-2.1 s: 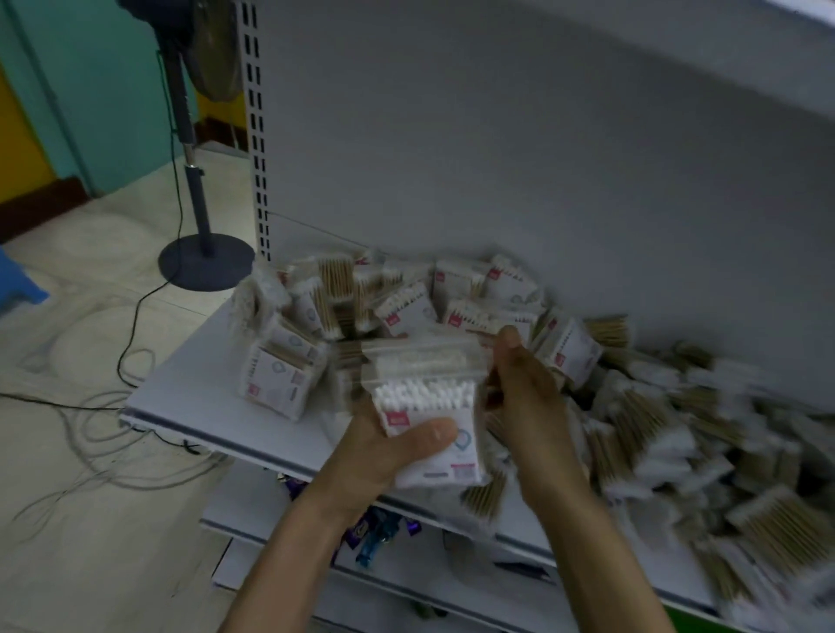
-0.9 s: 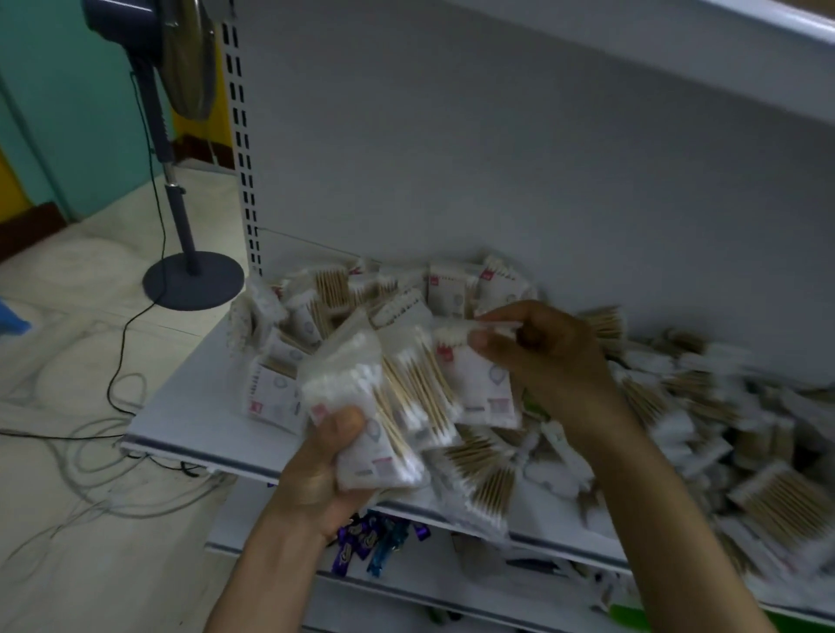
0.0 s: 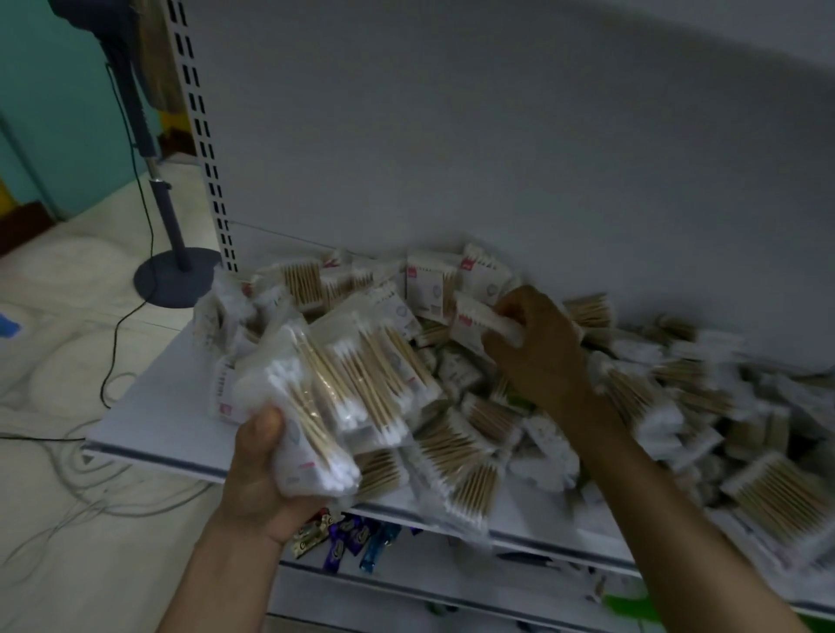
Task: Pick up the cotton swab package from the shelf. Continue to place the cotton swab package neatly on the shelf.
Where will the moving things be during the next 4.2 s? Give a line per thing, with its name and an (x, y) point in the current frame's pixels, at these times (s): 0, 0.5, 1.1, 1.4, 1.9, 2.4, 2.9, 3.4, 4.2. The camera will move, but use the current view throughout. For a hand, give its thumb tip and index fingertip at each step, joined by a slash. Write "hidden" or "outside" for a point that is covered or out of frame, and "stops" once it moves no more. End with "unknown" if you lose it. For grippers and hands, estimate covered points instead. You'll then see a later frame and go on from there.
bunch of cotton swab packs: (320, 405) (421, 433) (697, 539) outside outside outside outside outside outside
cotton swab pack: (398, 359) (490, 417) (808, 567) outside hidden hidden hidden hidden outside
cotton swab pack: (483, 328) (532, 394) outside outside outside outside outside outside outside
left hand: (299, 375)/(344, 352) (387, 385)/(427, 364) (651, 446)/(683, 452) outside outside outside outside outside outside
right hand: (486, 331)/(497, 314) (523, 375)/(532, 370) outside outside outside outside outside outside outside

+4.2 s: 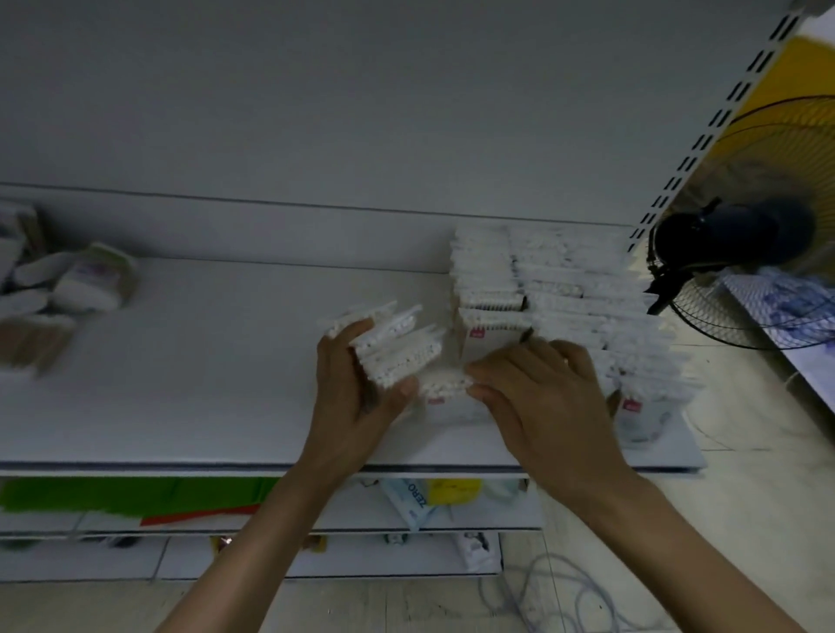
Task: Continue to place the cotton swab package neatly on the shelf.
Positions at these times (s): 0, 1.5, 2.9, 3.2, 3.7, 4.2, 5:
bunch of cotton swab packs: (388, 343) (376, 356) (443, 499) (429, 513) (381, 373) (376, 368) (336, 344)
cotton swab pack: hidden (516, 332) (502, 390) (502, 390) hidden hidden hidden
cotton swab pack: hidden (368, 363) (447, 505) (470, 450) (499, 403) stops
left hand: (411, 372)/(370, 317) (384, 362)/(375, 336) (470, 488)/(453, 443) (437, 472)/(455, 415) (408, 383)/(365, 338) (402, 381)/(363, 345) (360, 360)/(344, 314)
right hand: (484, 377)/(477, 370) (537, 343)/(571, 325) (476, 507)/(476, 436) (519, 444)/(518, 439) (519, 391)/(523, 383) (515, 384)/(521, 370) (393, 327)/(372, 298)

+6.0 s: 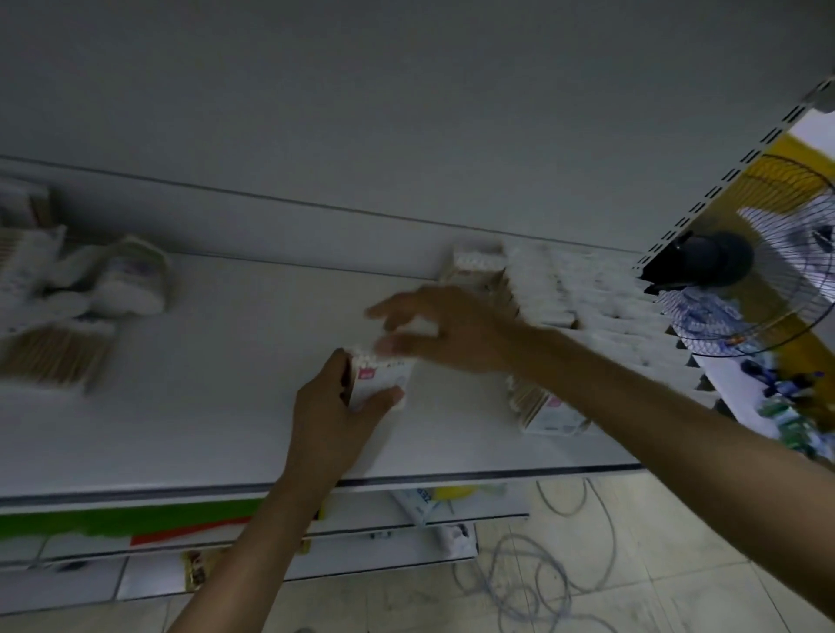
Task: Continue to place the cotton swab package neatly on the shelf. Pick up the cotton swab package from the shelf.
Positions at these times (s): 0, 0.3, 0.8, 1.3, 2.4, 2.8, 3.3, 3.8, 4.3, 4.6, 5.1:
bunch of cotton swab packs: (378, 378) (458, 283) (465, 270) (469, 268) (515, 311) (515, 311) hidden hidden hidden hidden hidden
left hand: (397, 388)/(376, 368) (412, 393)/(369, 336) (414, 392)/(381, 349) (417, 396)/(382, 354) (405, 397)/(349, 313) outside unknown
right hand: (380, 338)/(372, 314) (467, 278)/(468, 259) (472, 266)/(474, 227) (479, 255)/(474, 230) (476, 346)/(480, 242) (183, 553)/(92, 396) unknown

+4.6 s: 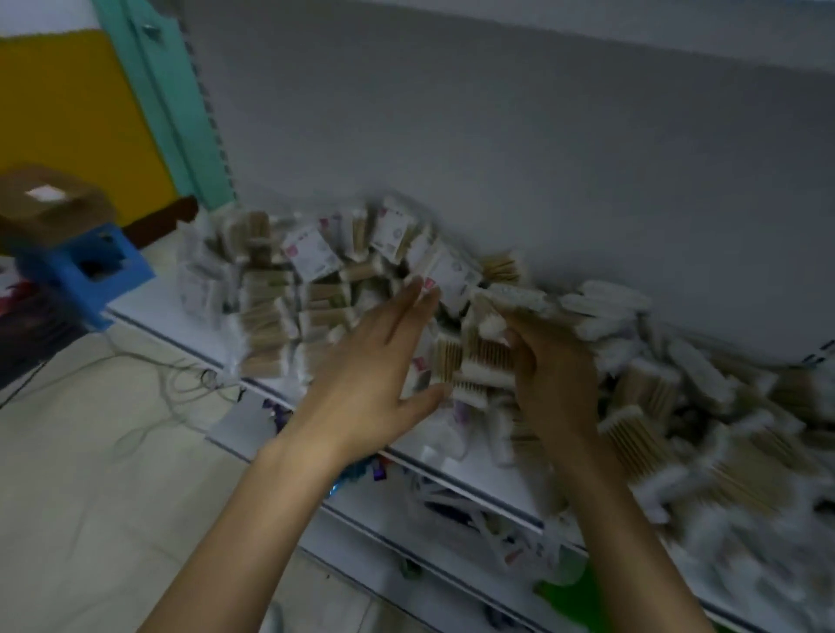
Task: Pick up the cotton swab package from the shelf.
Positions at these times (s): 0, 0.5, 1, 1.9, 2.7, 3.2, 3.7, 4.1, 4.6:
bunch of cotton swab packs: hidden hidden hidden (217, 278) (176, 264) (176, 281) (123, 266) (111, 269) (109, 265)
cotton swab pack: hidden (359, 287) (332, 283) (200, 281) (167, 278) (166, 291) (109, 283) (96, 285) (86, 279)
cotton swab pack: hidden hidden hidden (291, 218) (404, 258) (176, 253) (57, 220) (52, 224) (45, 229)
cotton swab pack: hidden hidden hidden hidden hidden (281, 218) (439, 273) (316, 271) (125, 242)
left hand: (458, 382)/(437, 283) (374, 308)/(369, 283) (351, 280)/(343, 252) (214, 286)/(233, 264) (112, 247)/(243, 252) (128, 254)/(255, 269) (65, 249)/(183, 246) (26, 273)/(185, 263) (73, 231)/(163, 231)
right hand: (524, 334)/(508, 310) (453, 315)/(457, 285) (493, 356)/(497, 341) (271, 248)/(231, 237) (430, 261)/(441, 245) (242, 243)/(226, 254) (433, 273)/(471, 231) (308, 244)/(327, 241) (139, 144)/(159, 188)

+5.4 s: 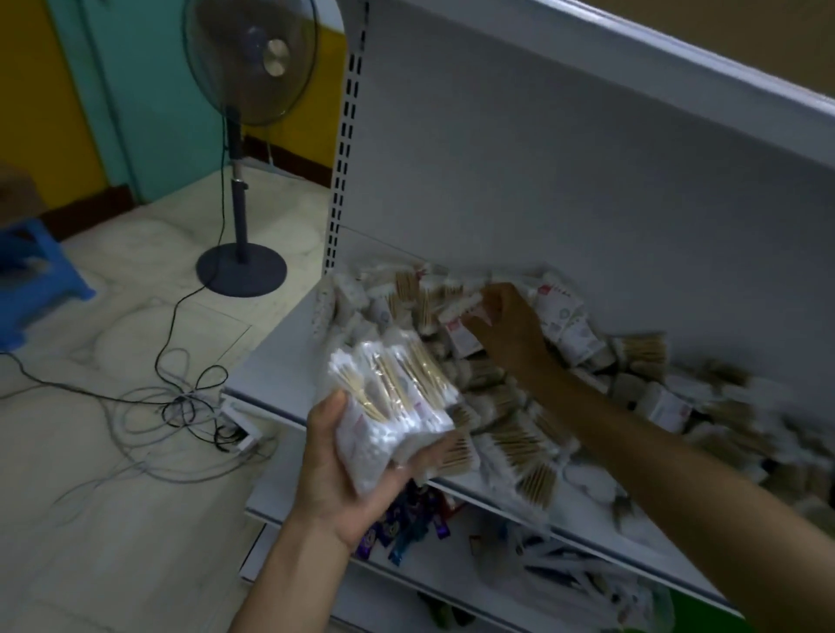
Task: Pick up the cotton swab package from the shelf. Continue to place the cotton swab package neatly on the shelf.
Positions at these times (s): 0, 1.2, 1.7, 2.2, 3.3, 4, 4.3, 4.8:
bunch of cotton swab packs: (389, 402) (389, 400) (503, 483) (599, 552) outside outside outside outside
cotton swab pack: (359, 424) (345, 421) (460, 483) (551, 532) outside outside outside outside
cotton swab pack: (465, 325) (458, 374) (574, 482) (680, 581) outside hidden hidden hidden
cotton swab pack: (555, 304) (510, 302) (513, 308) (716, 595) outside outside outside outside
left hand: (365, 404)/(405, 354) (338, 383)/(416, 360) unknown
right hand: (466, 316)/(479, 300) (497, 288)/(506, 263) (510, 305)/(524, 279) (733, 541)/(719, 589) unknown

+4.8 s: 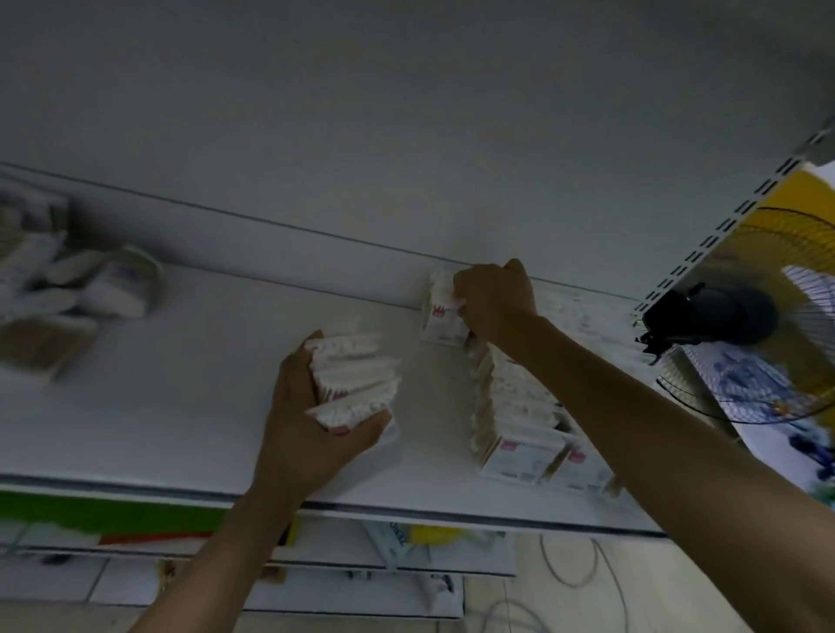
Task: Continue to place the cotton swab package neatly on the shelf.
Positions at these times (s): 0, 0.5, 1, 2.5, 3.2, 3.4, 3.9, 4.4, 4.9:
bunch of cotton swab packs: (354, 388) (345, 387) (287, 388) (299, 385) (303, 410) (311, 408) (340, 391) stops
cotton swab pack: (357, 412) (348, 407) (246, 393) (271, 390) (294, 404) (310, 395) (447, 323) (448, 351) (444, 349)
cotton swab pack: hidden hidden (342, 380) (444, 330) (438, 343) (438, 343) hidden hidden hidden
left hand: (390, 415)/(343, 332) (374, 401)/(326, 337) (244, 365)/(301, 350) (270, 357)/(328, 347) (240, 351)/(330, 359) (248, 344)/(336, 353) (342, 348)/(353, 366) (342, 343)/(353, 354) (340, 345)/(360, 355)
right hand: (475, 295)/(461, 293) (417, 340)/(407, 338) (326, 335)/(333, 320) (445, 311)/(452, 278) (278, 371)/(296, 309) (309, 375)/(312, 347) (464, 329)/(465, 296) (450, 340)/(450, 311) (433, 328)/(440, 301)

